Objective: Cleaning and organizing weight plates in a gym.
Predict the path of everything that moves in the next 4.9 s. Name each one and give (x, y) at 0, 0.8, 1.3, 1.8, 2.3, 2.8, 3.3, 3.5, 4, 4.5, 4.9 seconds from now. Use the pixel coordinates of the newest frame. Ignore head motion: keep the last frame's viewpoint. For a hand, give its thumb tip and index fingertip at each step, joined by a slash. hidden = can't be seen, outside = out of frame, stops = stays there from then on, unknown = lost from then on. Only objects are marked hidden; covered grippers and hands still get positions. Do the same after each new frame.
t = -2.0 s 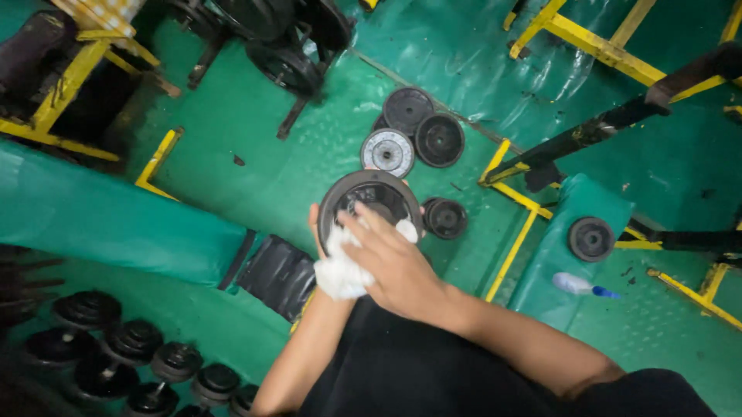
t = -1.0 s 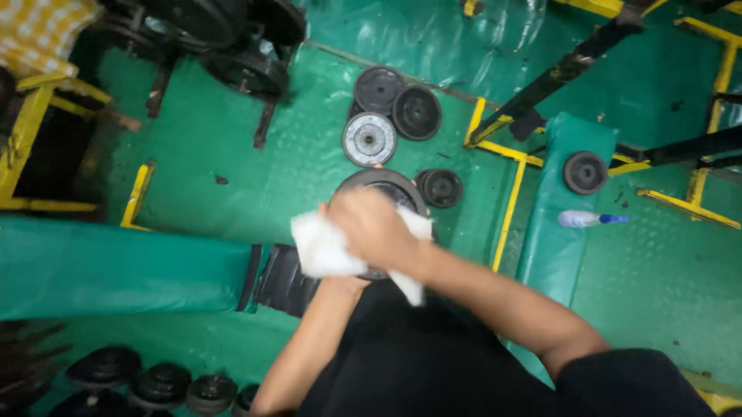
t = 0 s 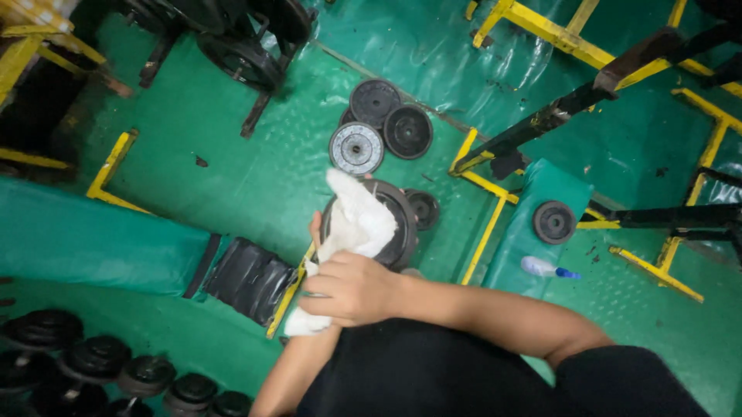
small black weight plate: (371, 227) (339, 232) (366, 254) (440, 259) (509, 293) (469, 303) (522, 292) (508, 281) (469, 295) (455, 286) (430, 284)
white cleaning cloth: (350, 232) (316, 319) (352, 227) (529, 303) (537, 312) (579, 346) stops
left hand: (311, 222)/(316, 205) (282, 215)/(342, 191) (318, 226)/(359, 209) (405, 239)/(442, 209) (488, 263)/(518, 246) (434, 272)/(472, 270) (522, 289)/(516, 282) (508, 288)/(504, 278) (470, 297)/(459, 297) (457, 291)/(446, 291) (425, 290)/(415, 288)
right hand: (324, 299)/(306, 289) (340, 316)/(342, 294) (377, 214)/(383, 196) (530, 302)/(534, 302) (545, 324)/(554, 326) (507, 283)/(493, 281) (543, 282)/(541, 284) (571, 266)/(572, 261) (563, 242)/(576, 248) (562, 241)/(564, 241) (538, 233)/(553, 224)

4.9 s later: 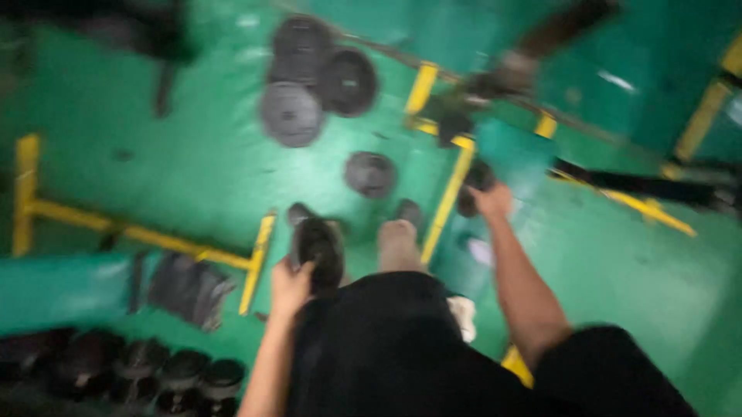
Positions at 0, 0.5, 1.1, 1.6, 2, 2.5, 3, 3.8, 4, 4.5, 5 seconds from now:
small black weight plate: (318, 255) (221, 262) (247, 283) (218, 267) (186, 241) (161, 216) (117, 186) outside outside outside outside
small black weight plate: (474, 189) (394, 211) (367, 150) (238, 129) (59, 61) outside outside outside outside outside outside
left hand: (309, 263)/(302, 260) (229, 264)/(218, 258) (249, 281)/(248, 276) (218, 264)/(223, 269) (191, 242)/(195, 247) (160, 220)/(167, 222) (126, 188)/(133, 192) outside outside outside outside
right hand: (465, 188)/(484, 177) (417, 208)/(426, 195) (396, 154)/(399, 146) (289, 117)/(297, 112) (150, 69)/(149, 80) outside outside outside outside outside outside

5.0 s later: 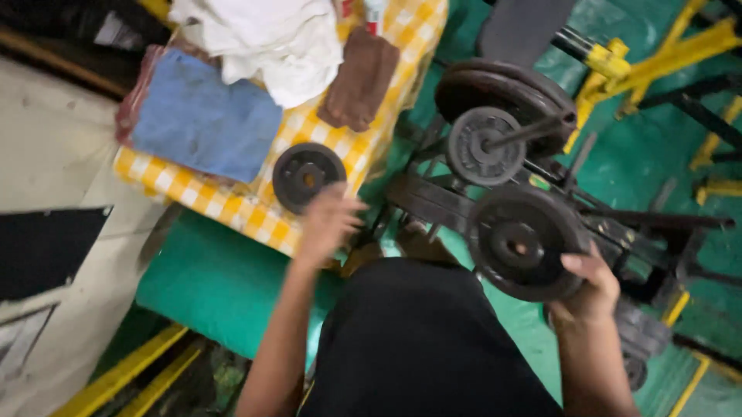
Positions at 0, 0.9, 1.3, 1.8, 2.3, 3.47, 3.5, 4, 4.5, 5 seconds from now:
small black weight plate: (308, 178) (308, 178) (308, 178) (308, 178) (308, 178) (308, 178) (308, 178) (301, 171) (313, 179) (360, 229)
small black weight plate: (525, 243) (529, 167) (513, 167) (490, 160) (511, 135) (483, 144) stops
left hand: (346, 207)/(348, 189) (486, 141)/(480, 129) (477, 152)/(466, 140) (456, 153)/(444, 144) (472, 130)/(464, 112) (347, 153)/(339, 143) (333, 158)/(323, 147) (268, 160)/(267, 166) (295, 190)/(282, 208) (329, 202)/(337, 195)
right hand: (560, 256)/(549, 208) (559, 169)/(538, 177) (527, 168)/(529, 165) (507, 168)/(515, 156) (535, 138)/(543, 127) (482, 194)/(478, 192) (473, 197)/(470, 195) (329, 180)/(342, 179) (327, 178)/(339, 169) (368, 227)/(381, 216)

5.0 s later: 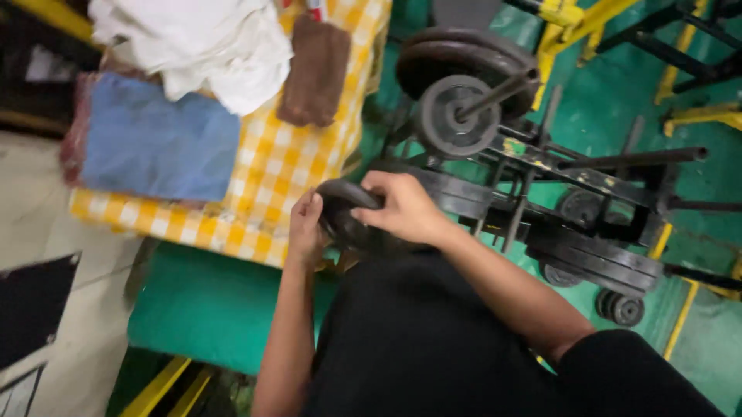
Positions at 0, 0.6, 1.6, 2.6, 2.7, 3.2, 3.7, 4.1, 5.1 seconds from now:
small black weight plate: (348, 215) (690, 138) (513, 135) (490, 131) (489, 128) (482, 125) (506, 126) stops
left hand: (315, 194)/(323, 186) (506, 95)/(495, 130) (450, 117)/(430, 130) (448, 109)/(444, 97) (448, 109)/(442, 96) (443, 119)/(428, 108) (499, 169)/(497, 75) (469, 184)/(523, 95) (445, 291)/(450, 231)
right hand: (356, 211)/(368, 198) (650, 116)/(659, 81) (522, 121)/(535, 111) (526, 118)/(521, 106) (525, 111)/(519, 101) (519, 112)/(515, 97) (497, 152)/(556, 99) (490, 190)/(536, 101) (482, 279)/(539, 252)

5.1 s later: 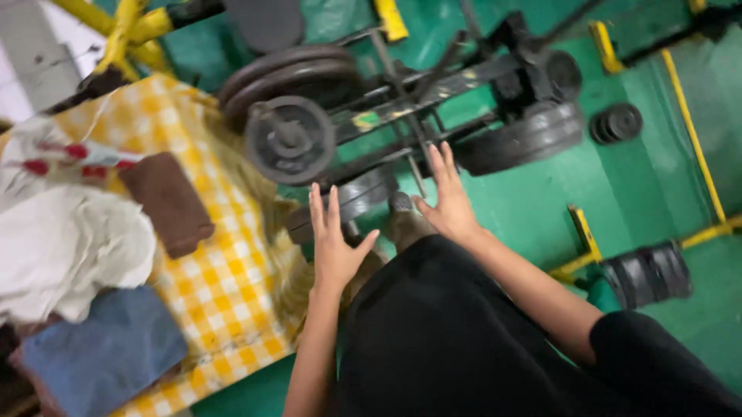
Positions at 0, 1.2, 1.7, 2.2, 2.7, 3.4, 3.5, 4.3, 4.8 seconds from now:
left hand: (377, 232)/(331, 187) (534, 313)/(561, 284) (618, 280)/(638, 255) (693, 251)/(715, 230) outside outside outside outside outside
right hand: (414, 200)/(434, 146) (588, 343)/(638, 352) (645, 319)/(690, 331) (689, 301)/(730, 315) outside outside outside outside outside

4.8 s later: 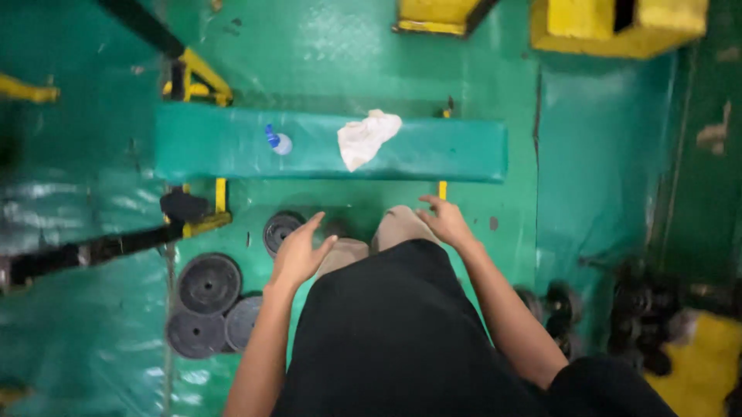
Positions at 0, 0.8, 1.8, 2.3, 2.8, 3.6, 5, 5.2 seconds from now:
white cleaning cloth: (368, 138) (322, 145) (256, 294) outside outside outside outside outside
spray bottle with blue nozzle: (279, 141) (279, 141) (279, 141) (279, 141) (279, 141) (275, 157) (129, 315) (130, 278)
left hand: (335, 238)/(320, 211) (331, 300)/(310, 300) (308, 325)/(290, 322) (254, 301)/(254, 295) (234, 293)/(224, 273) (226, 351)/(189, 356) (204, 328)/(194, 324) (178, 401)/(148, 395)
right hand: (419, 211)/(423, 196) (375, 153)/(370, 142) (350, 223)/(344, 220) (272, 278)/(255, 275) (228, 250)/(205, 252) (287, 170)/(269, 131) (99, 344)/(45, 292) (98, 308)/(39, 260)

